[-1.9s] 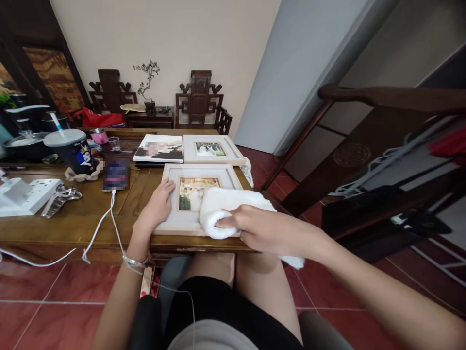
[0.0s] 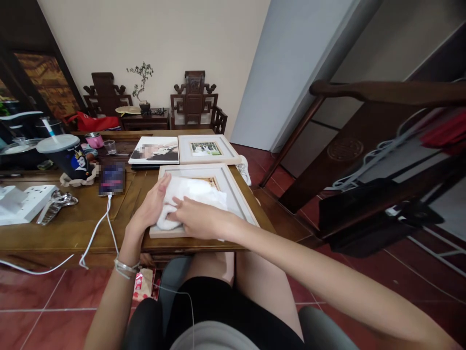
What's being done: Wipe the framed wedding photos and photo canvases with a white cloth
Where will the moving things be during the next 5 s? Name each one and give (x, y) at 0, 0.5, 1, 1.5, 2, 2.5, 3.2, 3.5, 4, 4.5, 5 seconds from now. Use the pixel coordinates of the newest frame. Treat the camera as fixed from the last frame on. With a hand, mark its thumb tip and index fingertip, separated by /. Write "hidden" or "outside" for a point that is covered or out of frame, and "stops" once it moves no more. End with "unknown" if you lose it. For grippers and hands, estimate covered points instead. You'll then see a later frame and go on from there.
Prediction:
white fluffy cloth: (189, 198) (217, 208) (229, 185) (239, 169) (249, 204) (219, 165) (214, 217) (208, 181) (204, 192) (204, 188) (202, 180)
left hand: (166, 183)/(170, 175) (174, 189)/(175, 183) (175, 192)/(176, 188) (170, 195)/(176, 189) (169, 195)/(175, 188) (170, 195)/(175, 187) (170, 195)/(175, 187) (170, 195)/(175, 188) (168, 195)/(174, 187) (166, 194)/(172, 186) (164, 195)/(172, 185)
right hand: (185, 220)/(171, 224) (220, 231)/(200, 239) unknown

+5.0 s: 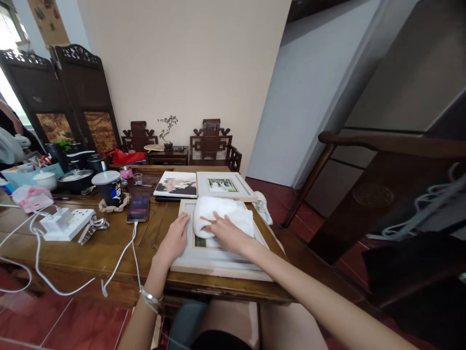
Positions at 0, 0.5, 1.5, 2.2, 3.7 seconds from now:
white fluffy cloth: (221, 216) (223, 203) (220, 230) (226, 197) (244, 242)
right hand: (225, 234)/(201, 232) (236, 220)/(213, 217) (243, 239)/(217, 242) (225, 215)/(215, 214) (257, 271)/(226, 263)

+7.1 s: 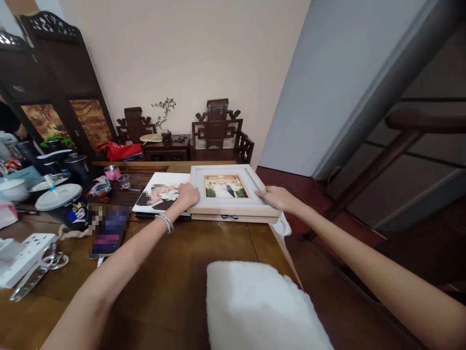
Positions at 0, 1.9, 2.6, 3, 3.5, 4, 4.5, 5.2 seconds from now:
white fluffy cloth: (261, 309) (255, 281) (397, 295) (293, 275) (275, 287) (259, 255) (194, 224) (267, 240)
white bride and groom photo canvas: (163, 193) hidden (155, 310) (213, 319) (213, 299) (217, 328) stops
right hand: (256, 190)/(261, 197) (266, 346)/(244, 340) outside outside outside outside/(254, 311) (194, 264)/(173, 256) (298, 297)/(253, 276)

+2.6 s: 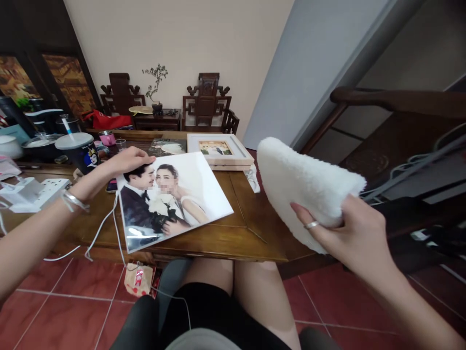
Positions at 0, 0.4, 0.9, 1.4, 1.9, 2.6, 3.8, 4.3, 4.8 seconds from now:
white fluffy cloth: (306, 193) (255, 200) (243, 212) (235, 193) (188, 177) (242, 186) (231, 179) (243, 210) (233, 180)
white bride and groom photo canvas: (172, 197) (206, 207) (204, 208) (208, 206) stops
left hand: (159, 160)/(145, 168) (195, 177)/(181, 179) (199, 180)/(190, 185) (182, 196)/(178, 185) (189, 211)/(187, 199) (190, 213)/(191, 200) (182, 204)/(182, 190) stops
right hand: (298, 207)/(321, 220) (278, 222)/(260, 227) (260, 236)/(232, 234) (259, 216)/(230, 204) (191, 191)/(175, 188) (256, 201)/(230, 196) (243, 194)/(221, 190) (269, 237)/(235, 232) (244, 194)/(222, 190)

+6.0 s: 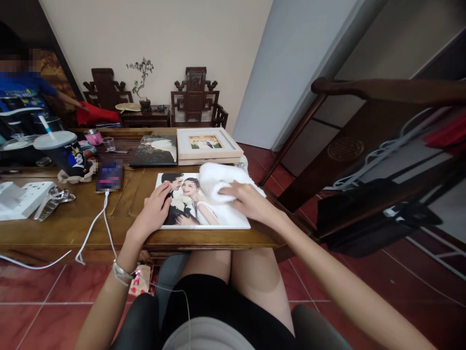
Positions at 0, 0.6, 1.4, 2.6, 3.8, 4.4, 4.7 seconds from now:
white fluffy cloth: (226, 183) (224, 186) (237, 219) (226, 198) (216, 179) (226, 211) (218, 178)
right hand: (239, 201)/(216, 196) (242, 202)/(214, 201) (269, 250)/(234, 249) (231, 215)/(219, 216) (213, 194)/(205, 193) (235, 237)/(219, 238) (220, 191)/(209, 190)

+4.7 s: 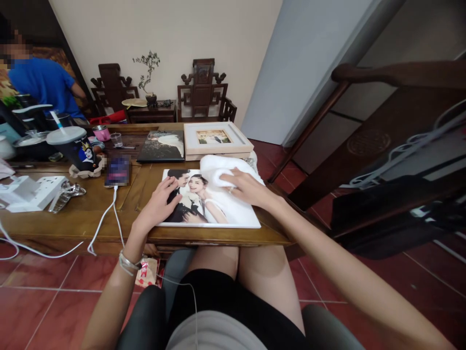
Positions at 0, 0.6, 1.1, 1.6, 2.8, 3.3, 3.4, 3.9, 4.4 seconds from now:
white fluffy cloth: (227, 173) (239, 217) (226, 166) (240, 221) (236, 212) (225, 169) (227, 177) (233, 206) (227, 170)
right hand: (228, 187)/(217, 185) (259, 240)/(235, 245) (229, 177)/(220, 179) (262, 246)/(235, 250) (253, 238)/(232, 242) (226, 182)/(214, 181) (232, 193)/(216, 190) (246, 232)/(224, 234) (230, 183)/(219, 183)

